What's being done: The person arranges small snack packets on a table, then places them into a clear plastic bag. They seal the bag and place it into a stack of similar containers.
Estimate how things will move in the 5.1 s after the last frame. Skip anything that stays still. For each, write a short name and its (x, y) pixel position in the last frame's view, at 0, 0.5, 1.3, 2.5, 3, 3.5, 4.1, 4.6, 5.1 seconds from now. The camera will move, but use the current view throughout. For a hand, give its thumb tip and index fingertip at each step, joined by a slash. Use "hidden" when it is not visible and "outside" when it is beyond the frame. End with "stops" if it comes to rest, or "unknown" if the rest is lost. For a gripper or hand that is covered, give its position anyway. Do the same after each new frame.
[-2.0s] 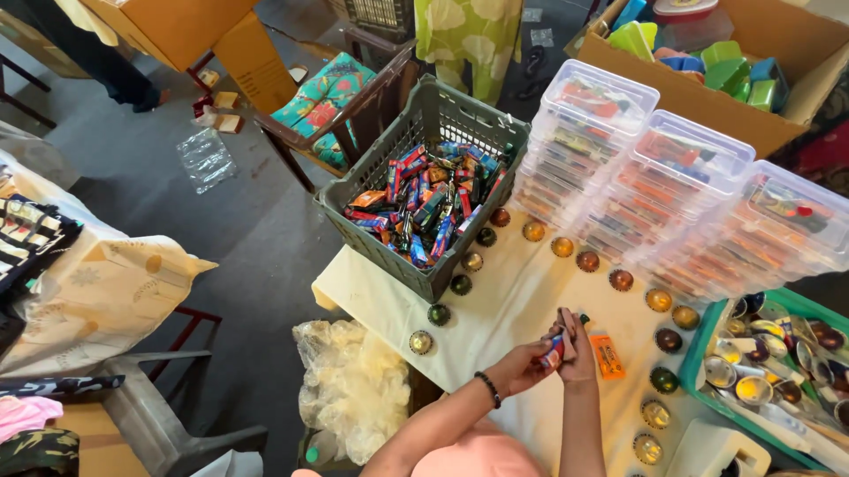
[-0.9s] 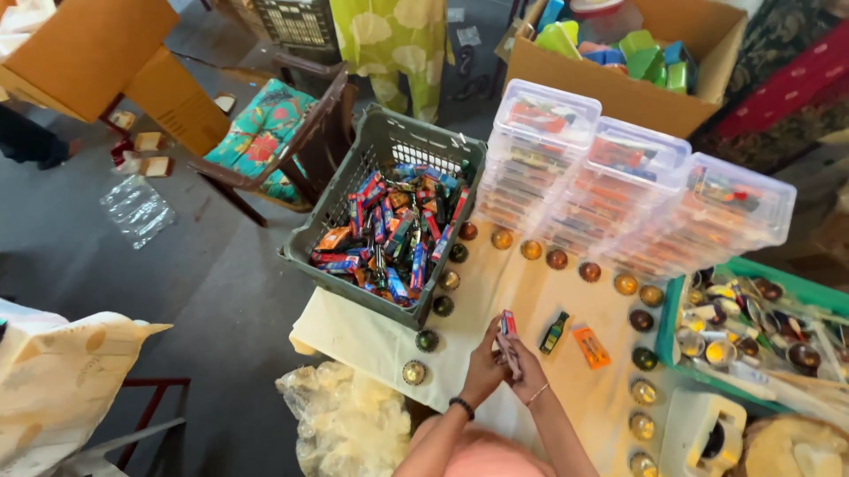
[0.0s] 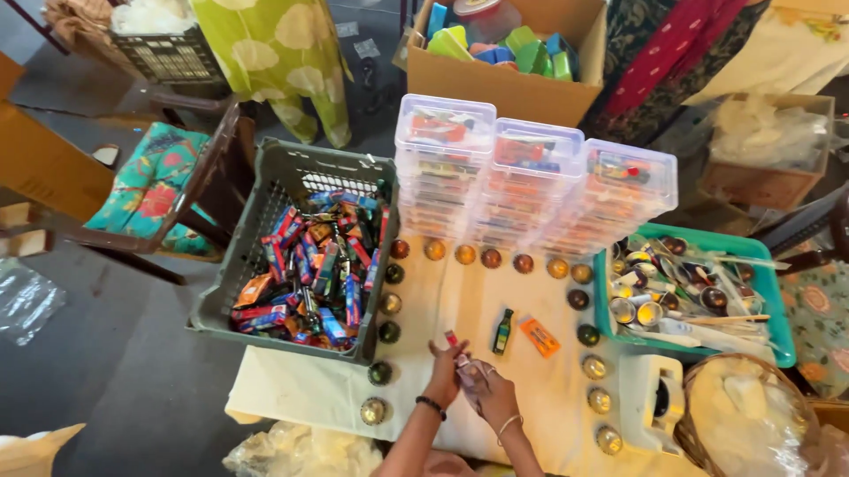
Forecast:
small red and blue toothpaste pack: (455, 348) (494, 393) hidden (458, 343) (493, 376) (463, 344) (459, 348) hidden hidden
small mauve wiping cloth: (471, 380) (489, 352) (485, 401) (465, 365) (475, 335) (463, 357) (458, 347) hidden hidden
left hand: (463, 344)/(472, 341) (493, 368)/(501, 378) (478, 404)/(484, 416) (452, 345)/(465, 351) (479, 350)/(489, 351) (452, 341)/(458, 350) (462, 345)/(452, 338) (487, 369)/(487, 362) (487, 381)/(491, 375)
right hand: (473, 373)/(475, 360) (495, 332)/(497, 314) (489, 389)/(486, 390) (468, 366)/(471, 354) (480, 326)/(481, 315) (468, 358)/(474, 340) (466, 370)/(471, 349) (489, 369)/(489, 344) (488, 371)/(484, 354)

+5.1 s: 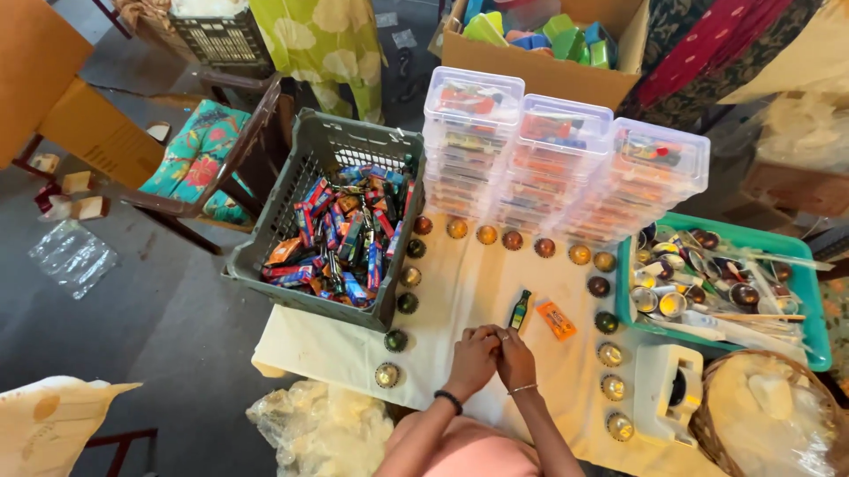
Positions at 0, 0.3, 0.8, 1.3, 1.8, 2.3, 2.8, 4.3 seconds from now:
small red and blue toothpaste pack: hidden hidden hidden (468, 325) (466, 319) (486, 329) (485, 336) hidden
left hand: (494, 351)/(499, 346) (507, 393)/(495, 338) (503, 366)/(473, 324) (488, 347)/(469, 313) (475, 340)/(467, 308) (497, 361)/(466, 310) (477, 333)/(474, 343) (508, 376)/(518, 365)
right hand: (496, 344)/(493, 327) (481, 346)/(476, 327) (473, 342)/(473, 321) (477, 346)/(480, 329) (478, 344)/(483, 330) (497, 342)/(498, 334) (503, 342)/(500, 333) (513, 353)/(512, 347)

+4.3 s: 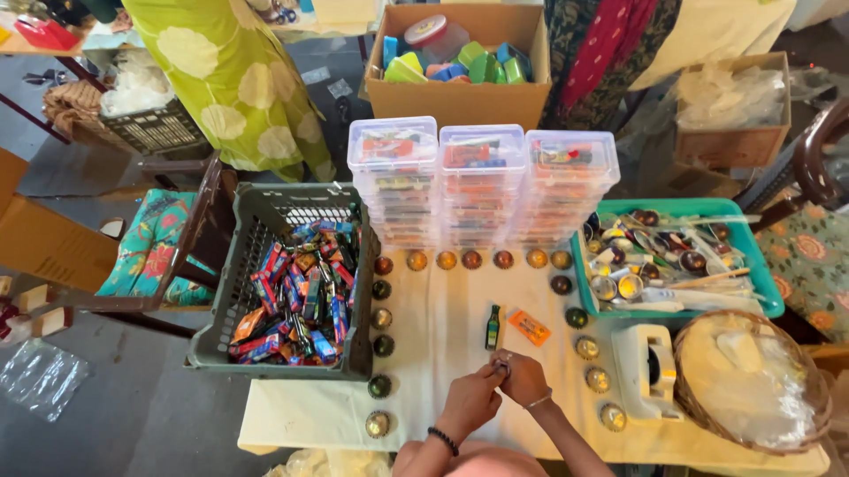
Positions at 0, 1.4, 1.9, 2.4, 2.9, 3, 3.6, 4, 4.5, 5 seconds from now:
small red and blue toothpaste pack: hidden hidden (494, 347) (489, 342) (485, 338) (455, 320) (418, 285) (417, 297) stops
dark green bottle-shaped sachet: (492, 327) (492, 327) (492, 327) (492, 327) (492, 327) (492, 327) (492, 327) (492, 327) (479, 356) (478, 374)
small mauve wiping cloth: (501, 363) hidden hidden (488, 339) (487, 384) (495, 389) (526, 413) (524, 417) (521, 415) (505, 369)
left hand: (494, 393)/(501, 380) (468, 329)/(477, 318) (496, 362)/(486, 348) (492, 368)/(497, 349) (478, 352)/(477, 332) (453, 337)/(452, 314) (420, 305)/(411, 289) (507, 336)/(489, 307) (481, 344)/(484, 344) (475, 355)/(475, 351)
right hand: (495, 368)/(493, 363) (480, 321)/(479, 299) (510, 331)/(504, 318) (500, 320)/(494, 305) (492, 360)/(494, 344) (504, 385)/(494, 359) (534, 387)/(529, 386) (531, 387)/(531, 387) (530, 391)/(527, 390) (513, 342)/(510, 333)

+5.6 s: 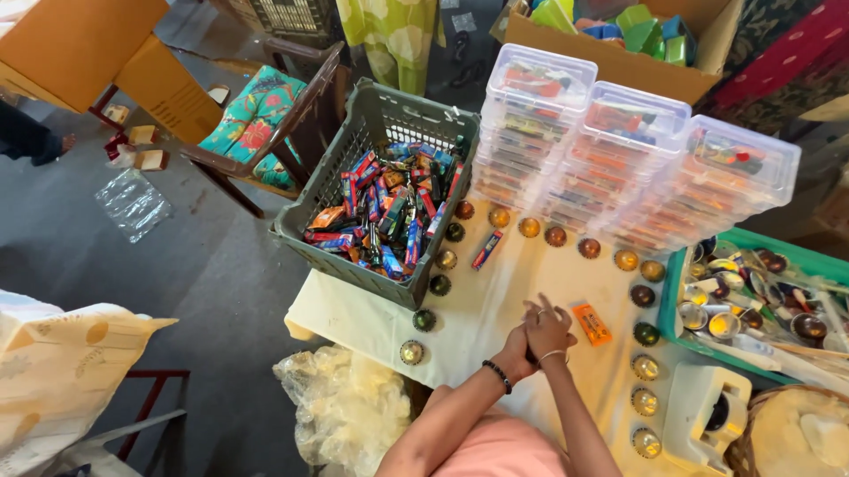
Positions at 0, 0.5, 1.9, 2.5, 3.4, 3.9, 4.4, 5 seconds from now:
dark green bottle-shaped sachet: (513, 329) (511, 318) (524, 313) hidden hidden (534, 280) (537, 307) (540, 336)
small mauve wiping cloth: hidden hidden (568, 307) (517, 311) (534, 292) (526, 298) (518, 311) (561, 318)
left hand: (537, 312)/(559, 320) (508, 313)/(513, 317) (516, 295)/(527, 291) (521, 294)/(541, 295) (535, 305)/(543, 297) (535, 294)/(534, 285) (520, 304)/(528, 306) (533, 316)/(538, 324)
right hand: (529, 310)/(522, 306) (508, 317)/(509, 310) (596, 301)/(595, 291) (529, 295)/(532, 271) (545, 287)/(561, 265) (546, 298)/(548, 281) (533, 304)/(534, 283) (559, 320)/(569, 316)

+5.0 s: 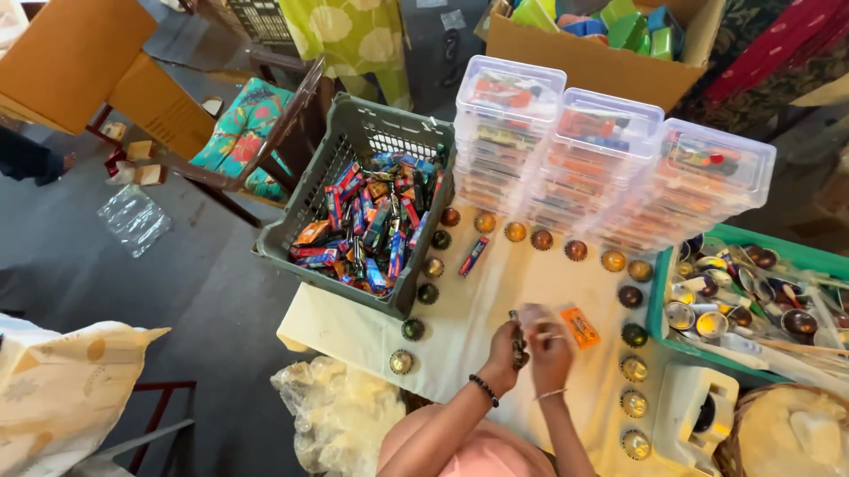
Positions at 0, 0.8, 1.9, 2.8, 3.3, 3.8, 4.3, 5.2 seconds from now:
dark green bottle-shaped sachet: (517, 341) (546, 375) (501, 257) (491, 265) stops
small orange packet: (578, 327) (578, 327) (578, 327) hidden hidden hidden (483, 329) hidden
small mauve wiping cloth: (535, 322) (561, 318) (570, 356) (544, 323) (519, 323) (497, 322) (533, 298) hidden
left hand: (512, 319)/(516, 327) (551, 349)/(559, 358) (509, 266)/(510, 240) (534, 325)/(559, 327) (502, 318)/(518, 315) (495, 302)/(516, 301) (470, 302)/(494, 296) (505, 290)/(525, 287)
right hand: (532, 325)/(543, 319) (578, 316)/(561, 310) (567, 354)/(563, 370) (542, 317)/(543, 308) (505, 339)/(511, 319) (497, 308)/(494, 290) (547, 275)/(530, 283) (513, 305)/(519, 287)

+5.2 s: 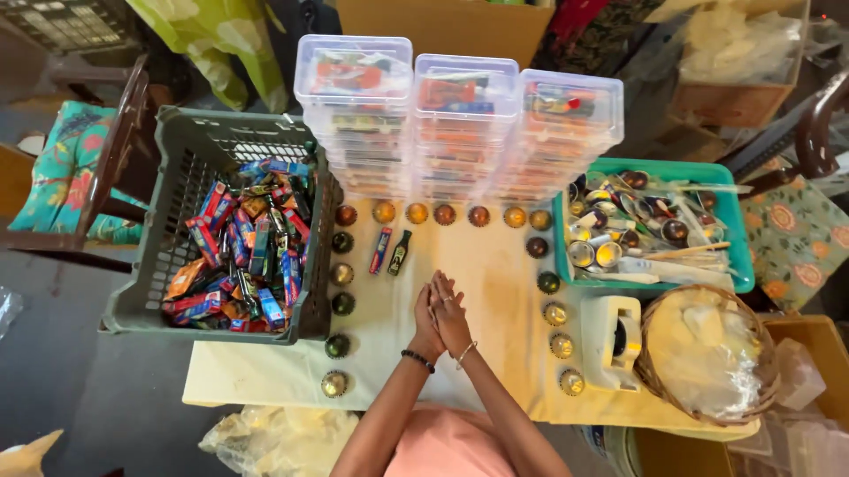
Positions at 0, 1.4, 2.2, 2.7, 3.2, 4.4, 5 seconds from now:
small orange packet: hidden (487, 340) (476, 288) stops
small mauve wiping cloth: hidden (502, 313) (551, 391) (584, 384) stops
small whitish plastic pouch: hidden hidden hidden (745, 333) (723, 347) (757, 370) (769, 374)
left hand: (425, 281)/(444, 271) (491, 361)/(503, 342) (435, 330)/(430, 310) (433, 348)/(437, 334) unknown
right hand: (435, 295)/(437, 275) (487, 306)/(484, 315) (537, 410)/(551, 373) (720, 344)/(737, 331) (709, 349)/(736, 333) (732, 370)/(767, 360) (744, 375)/(793, 368)

